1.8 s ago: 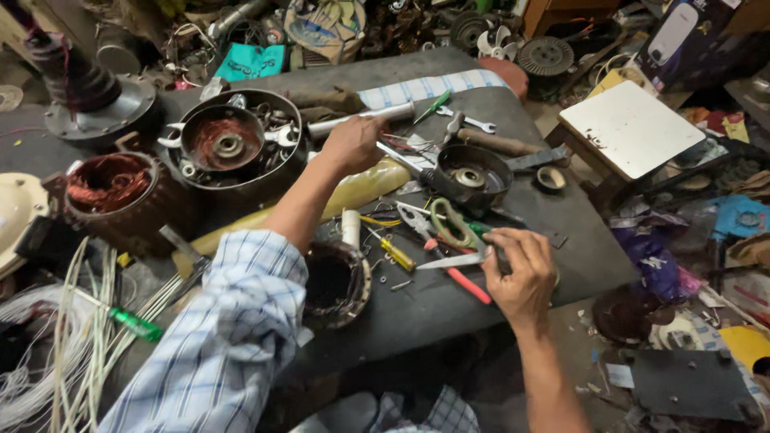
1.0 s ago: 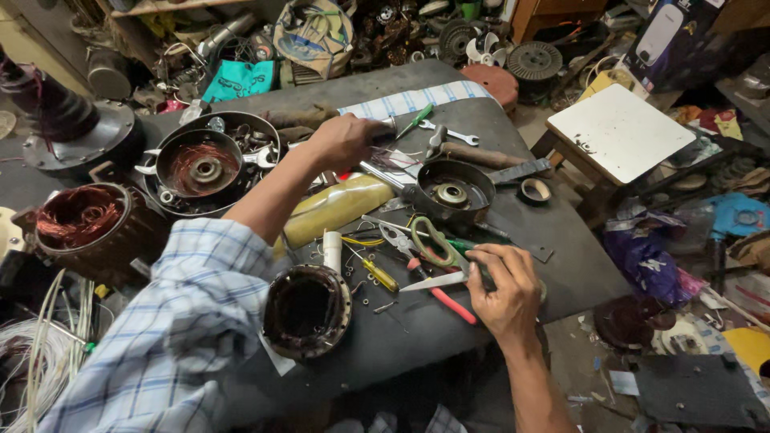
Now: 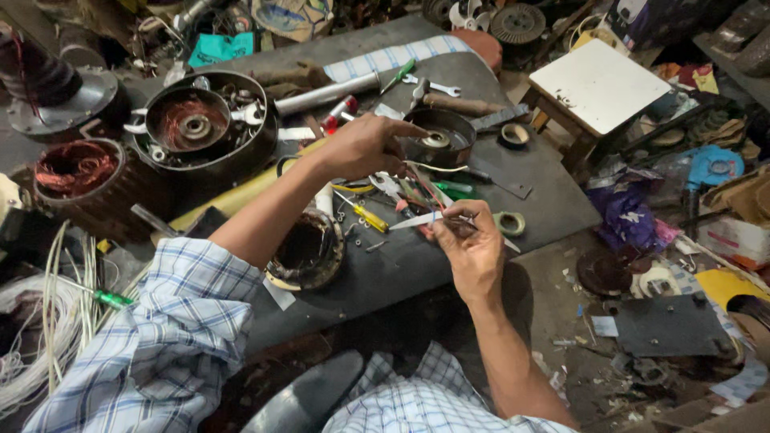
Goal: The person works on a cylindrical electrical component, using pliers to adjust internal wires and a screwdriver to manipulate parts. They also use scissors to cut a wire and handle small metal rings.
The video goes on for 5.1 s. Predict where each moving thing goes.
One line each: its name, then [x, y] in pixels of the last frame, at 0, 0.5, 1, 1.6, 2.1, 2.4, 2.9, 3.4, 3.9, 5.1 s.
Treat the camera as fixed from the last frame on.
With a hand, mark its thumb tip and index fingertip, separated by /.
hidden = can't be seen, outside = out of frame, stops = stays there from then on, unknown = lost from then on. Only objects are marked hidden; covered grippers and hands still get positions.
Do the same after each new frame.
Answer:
green-handled scissors: [450, 213] [450, 213] [450, 213] [450, 213] [450, 213] [463, 210] [637, 218] [594, 236] [522, 255] [528, 256]
black cable with coloured wire ends: [383, 162] [380, 168] [373, 161] [368, 171] [369, 169] [368, 164] [365, 166] [369, 168] [368, 167] [370, 174]
left hand: [397, 172]/[428, 134] [404, 185]/[433, 149] [402, 190]/[425, 151] [418, 220]/[423, 177] [424, 243]/[425, 198] [418, 243]/[419, 203] [422, 252]/[430, 218] [427, 251]/[434, 226] [424, 250]/[431, 226] [425, 249]/[427, 240]
right hand: [435, 225]/[449, 212] [463, 232]/[469, 225] [467, 238]/[478, 236] [469, 242]/[478, 239] [491, 226]/[489, 208] [487, 237]/[487, 203] [609, 251]/[632, 232] [572, 247]/[579, 241] [597, 290]/[548, 255] [520, 293]/[552, 248]

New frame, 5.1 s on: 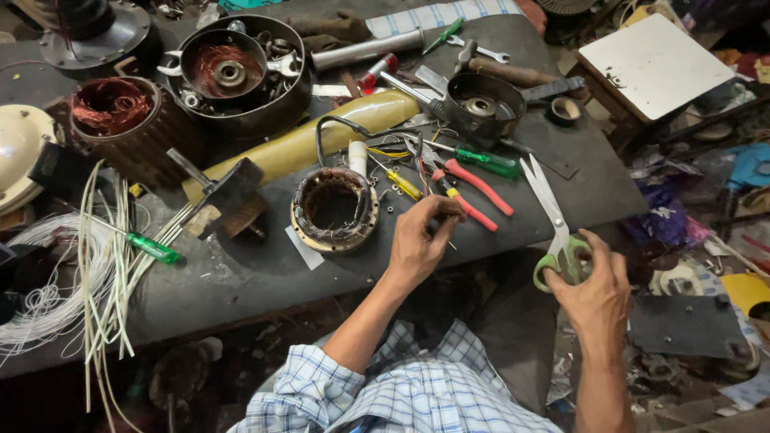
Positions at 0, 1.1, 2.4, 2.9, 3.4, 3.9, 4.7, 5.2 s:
green-handled scissors: [561, 233] [496, 262] [497, 244] [477, 252] [542, 245] [511, 240] [464, 262] [499, 243]
left hand: [455, 216]/[458, 207] [448, 213]/[442, 191] [447, 211]/[428, 186] [448, 209]/[438, 185] [449, 224]/[456, 184] [441, 216]/[437, 174] [445, 218]/[438, 176] [449, 219]/[444, 182]
right hand: [546, 271]/[586, 228] [480, 301]/[503, 254] [494, 266]/[506, 230] [455, 282]/[481, 240] [508, 276]/[537, 240] [481, 268]/[512, 229] [445, 273]/[470, 244] [462, 265]/[486, 232]

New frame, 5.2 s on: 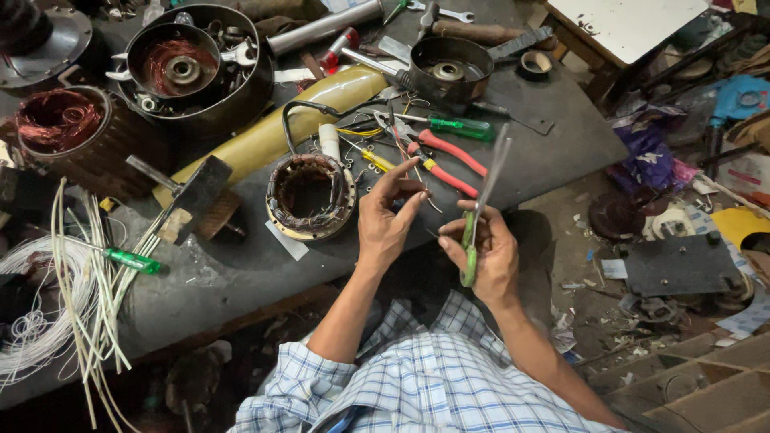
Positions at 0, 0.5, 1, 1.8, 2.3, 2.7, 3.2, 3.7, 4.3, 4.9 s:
green-handled scissors: [476, 214] [488, 178] [487, 239] [467, 221] [461, 230] [465, 230] [468, 231] [475, 229] [525, 187] [500, 135]
left hand: [424, 196]/[415, 159] [441, 214]/[441, 177] [439, 206]/[437, 202] [432, 201]/[437, 193] [432, 202]/[440, 196] [432, 201]/[438, 195] [433, 203]/[437, 198] [435, 202]/[441, 202] [430, 209]/[442, 197] [411, 206]/[423, 160]
right hand: [443, 240]/[462, 204] [455, 205]/[474, 166] [466, 270]/[482, 225] [476, 243]/[472, 205] [452, 276]/[461, 227] [457, 274]/[455, 236] [463, 270]/[460, 234] [478, 260]/[461, 242] [502, 226]/[534, 166] [530, 162]/[509, 115]

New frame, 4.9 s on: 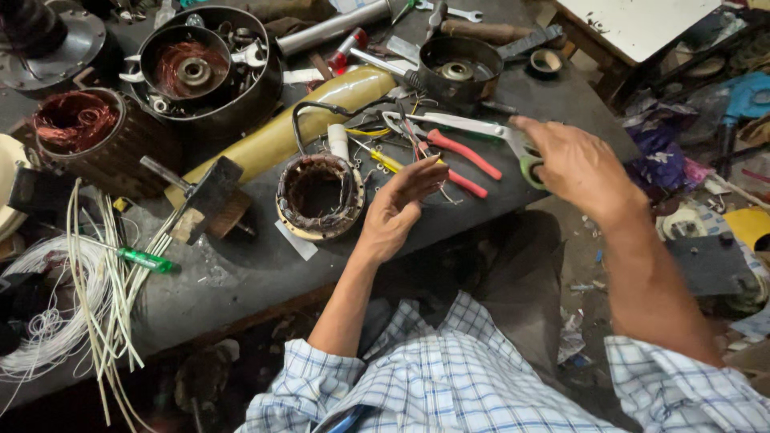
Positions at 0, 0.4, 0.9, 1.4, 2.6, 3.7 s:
black cable with coloured wire ends: [387, 103] [387, 103] [385, 105] [392, 120] [383, 128] [387, 135]
left hand: [421, 208]/[434, 161] [416, 209]/[419, 147] [431, 200]/[397, 140] [433, 183]/[436, 166] [395, 208]/[419, 200] [398, 235]/[415, 227]
right hand: [541, 163]/[521, 116] [434, 218]/[435, 185] [464, 185]/[470, 172] [479, 176]/[471, 156] [436, 197]/[428, 176] [467, 172]/[458, 154]

